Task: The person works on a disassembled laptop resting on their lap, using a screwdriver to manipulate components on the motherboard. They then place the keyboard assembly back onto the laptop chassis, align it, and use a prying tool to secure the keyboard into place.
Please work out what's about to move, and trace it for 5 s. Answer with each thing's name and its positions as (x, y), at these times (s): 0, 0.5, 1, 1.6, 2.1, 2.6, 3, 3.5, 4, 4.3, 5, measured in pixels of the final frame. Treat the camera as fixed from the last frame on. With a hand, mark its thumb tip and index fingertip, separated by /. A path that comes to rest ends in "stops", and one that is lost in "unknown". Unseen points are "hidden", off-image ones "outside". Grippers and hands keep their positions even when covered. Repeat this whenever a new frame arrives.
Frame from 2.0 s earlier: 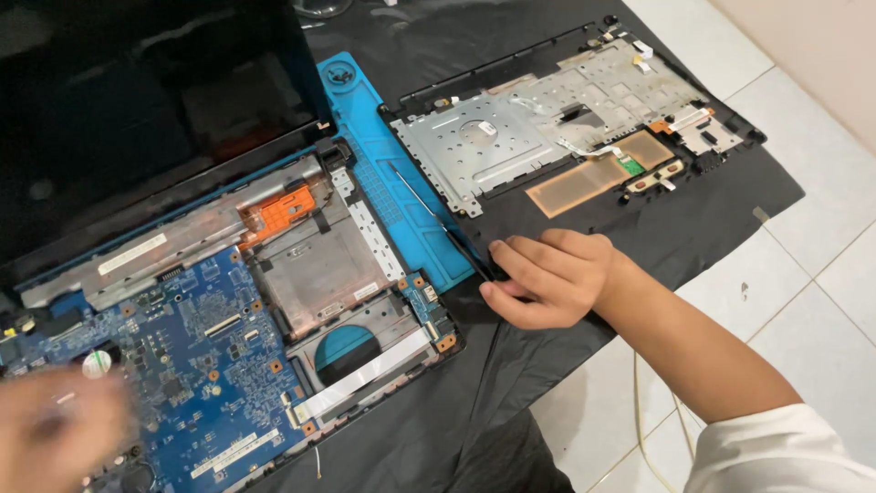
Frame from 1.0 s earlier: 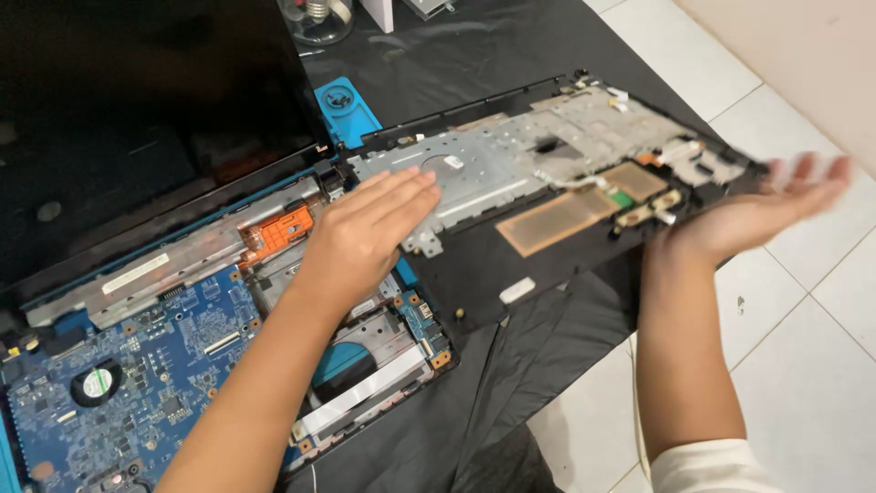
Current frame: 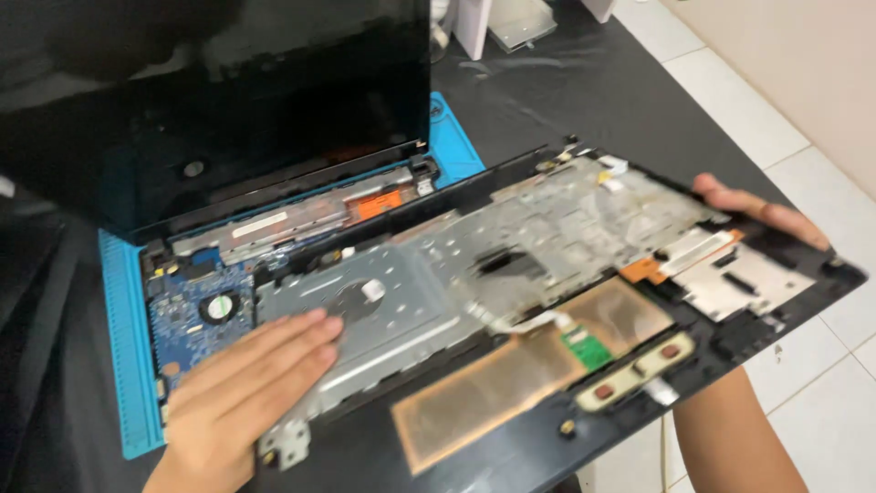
laptop keyboard and palm rest assembly: (527, 322) (515, 361) (616, 338) (583, 227) (339, 369) (242, 372) (254, 301) (283, 316) (309, 352) (323, 343) (335, 343)
left hand: (301, 383)/(329, 339) (378, 488)/(382, 465) outside/(454, 490) (457, 439)/(467, 349) (392, 444)/(390, 404) (116, 434)/outside (121, 344)/(113, 318) (125, 347)/(115, 323) (119, 363)/(133, 321) (129, 343)/(127, 314) (173, 340)/(147, 314)
right hand: (747, 258)/(766, 219) (726, 415)/(628, 334) (738, 411)/(731, 333) (678, 355)/(700, 296) (510, 423)/(436, 405) (321, 409)/(180, 412) (294, 342)/(159, 330) (293, 389)/(193, 376) (369, 458)/(318, 419) (358, 439)/(316, 422) (379, 450)/(324, 400)

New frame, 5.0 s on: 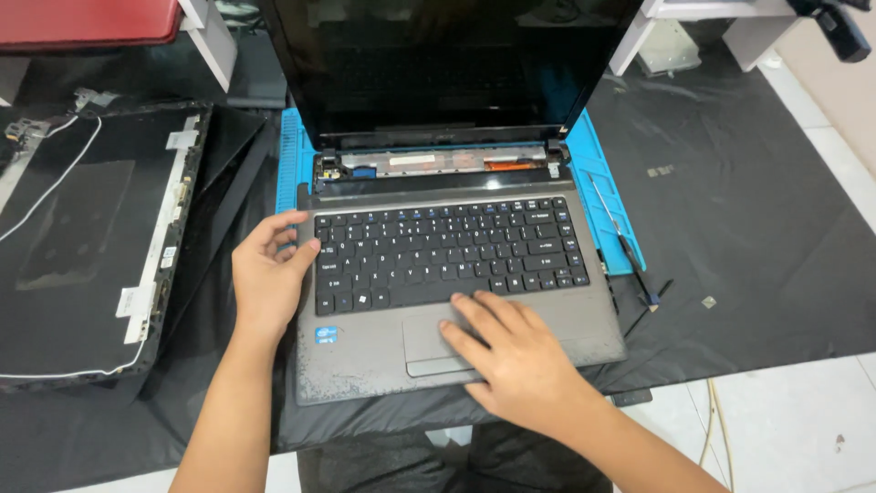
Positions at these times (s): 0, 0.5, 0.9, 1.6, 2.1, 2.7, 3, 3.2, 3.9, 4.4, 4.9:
laptop keyboard and palm rest assembly: (454, 285) (456, 272) (451, 273) (447, 213) (449, 196) (431, 185) (428, 191) (429, 191) (438, 228) (436, 213) (414, 169)
left hand: (319, 247)/(308, 219) (310, 238)/(302, 218) (298, 234)/(296, 218) (250, 253)/(274, 192) (281, 250)/(252, 237) (438, 288)/(427, 229) (437, 282)/(430, 234) (439, 286)/(426, 242) (432, 294)/(425, 258) (456, 333)/(450, 285) (449, 319)/(440, 264)
right hand: (475, 387)/(446, 324) (547, 341)/(521, 307) (548, 335)/(519, 313) (579, 234)/(551, 227) (567, 215)/(545, 210) (532, 197)/(513, 196) (533, 214)/(509, 206) (536, 217)/(510, 204) (529, 288)/(499, 257) (540, 267)/(502, 230) (531, 190)/(500, 166)

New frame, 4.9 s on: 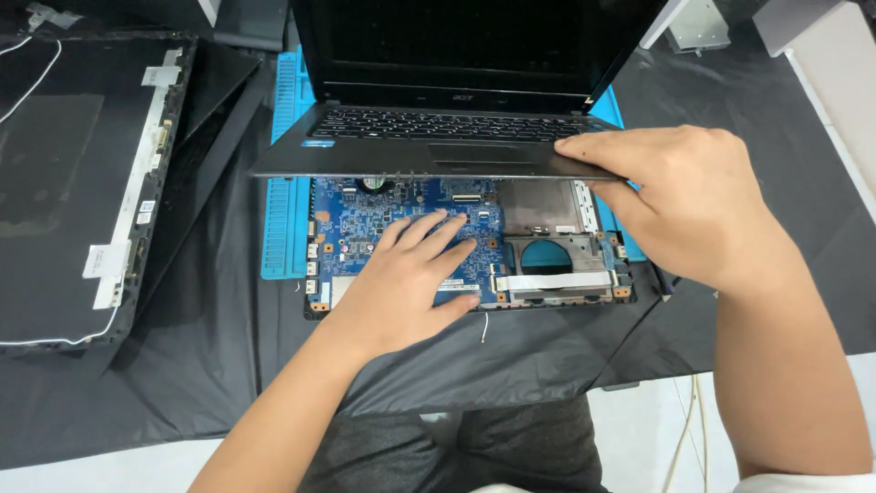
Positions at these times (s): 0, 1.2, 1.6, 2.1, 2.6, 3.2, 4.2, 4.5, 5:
laptop keyboard and palm rest assembly: (465, 137) (475, 187) (469, 209) (469, 217) (471, 218) (469, 223) (465, 224) (460, 229) (465, 223)
left hand: (475, 304)/(470, 244) (487, 304)/(476, 257) (421, 362)/(428, 306) (389, 335)/(381, 263) (387, 331)/(380, 256) (388, 319)/(414, 271) (433, 333)/(443, 293) (456, 326)/(472, 294) (460, 331)/(468, 297)
right hand: (595, 178)/(565, 146) (583, 261)/(550, 210) (535, 314)/(527, 251) (517, 324)/(523, 258) (561, 320)/(547, 263) (566, 307)/(553, 272) (584, 314)/(591, 293) (546, 316)/(531, 299) (527, 326)/(531, 295)

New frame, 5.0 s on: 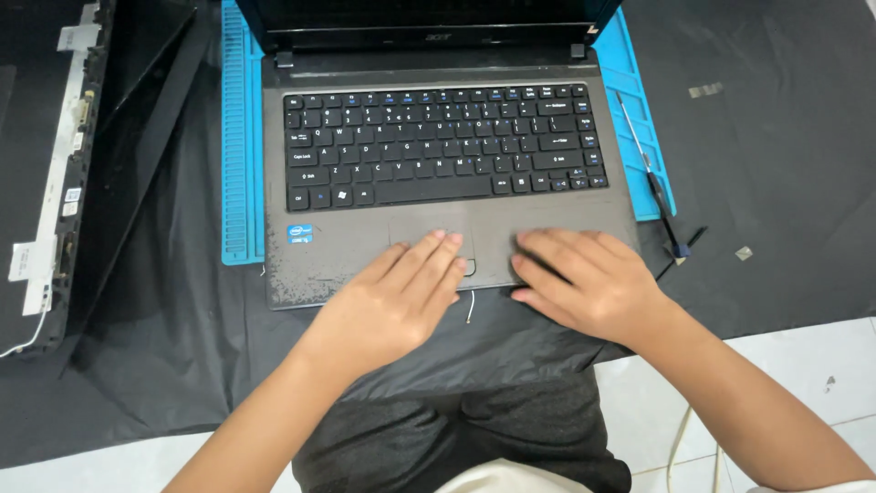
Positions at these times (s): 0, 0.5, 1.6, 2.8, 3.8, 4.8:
left hand: (443, 299)/(451, 261) (397, 293)/(413, 241) (303, 166)/(256, 116) (296, 88)/(258, 58) (379, 135)/(374, 99) (360, 139)/(357, 96)
right hand: (519, 290)/(522, 256) (530, 285)/(529, 242) (597, 54)/(604, 84) (598, 41)/(611, 33) (628, 130)/(638, 105) (648, 29)/(647, 17)

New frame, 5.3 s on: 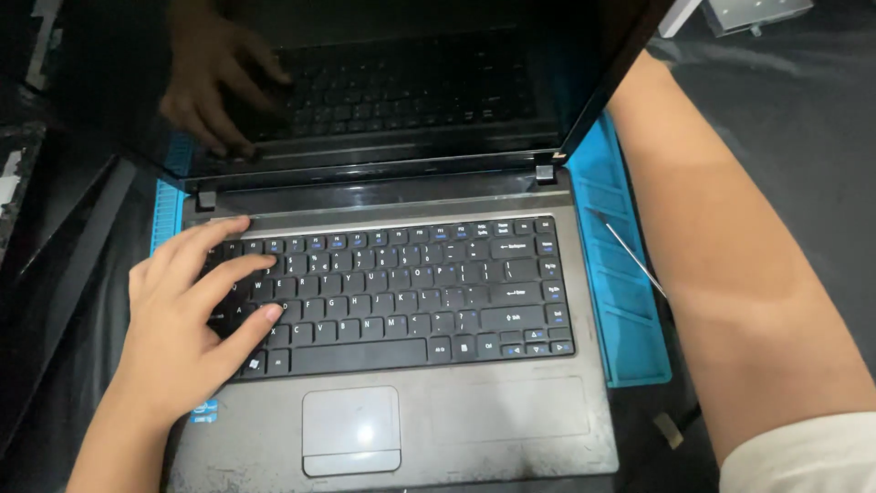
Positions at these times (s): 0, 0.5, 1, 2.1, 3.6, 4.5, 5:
silver metal pry tool: hidden hidden (755, 106) (440, 285) (573, 272) (551, 301) (523, 180)
left hand: (274, 312)/(266, 264) (276, 318)/(265, 269) (274, 323)/(263, 275) (403, 221)/(390, 157) (457, 427)/(438, 318) (469, 395)/(441, 283) (470, 396)/(443, 284)

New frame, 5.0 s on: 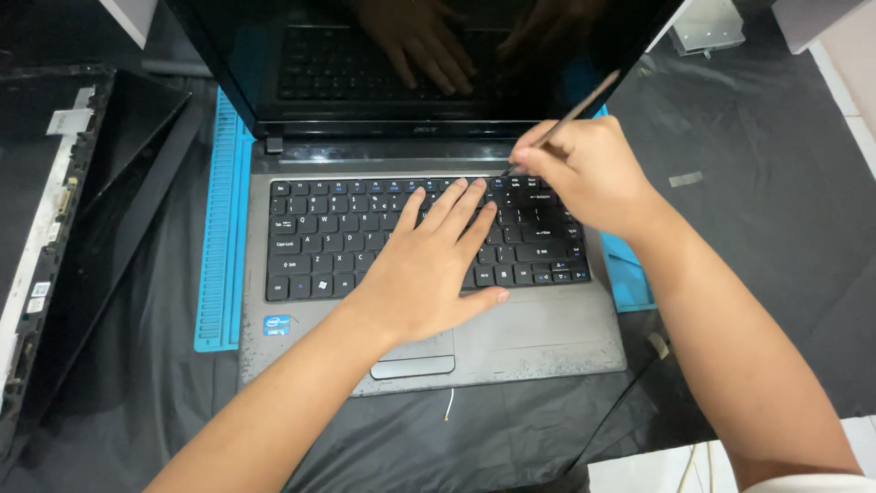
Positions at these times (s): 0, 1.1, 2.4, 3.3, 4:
silver metal pry tool: (560, 125) (579, 182) (541, 238) (584, 199) (563, 99)
left hand: (503, 297)/(485, 206) (475, 288)/(449, 204) (475, 279)/(455, 204) (485, 288)/(467, 196) (485, 242)/(471, 170)
right hand: (523, 151)/(527, 163) (523, 182)/(522, 177) (521, 206)/(513, 195) (525, 185)/(525, 180) (521, 133)/(516, 140)

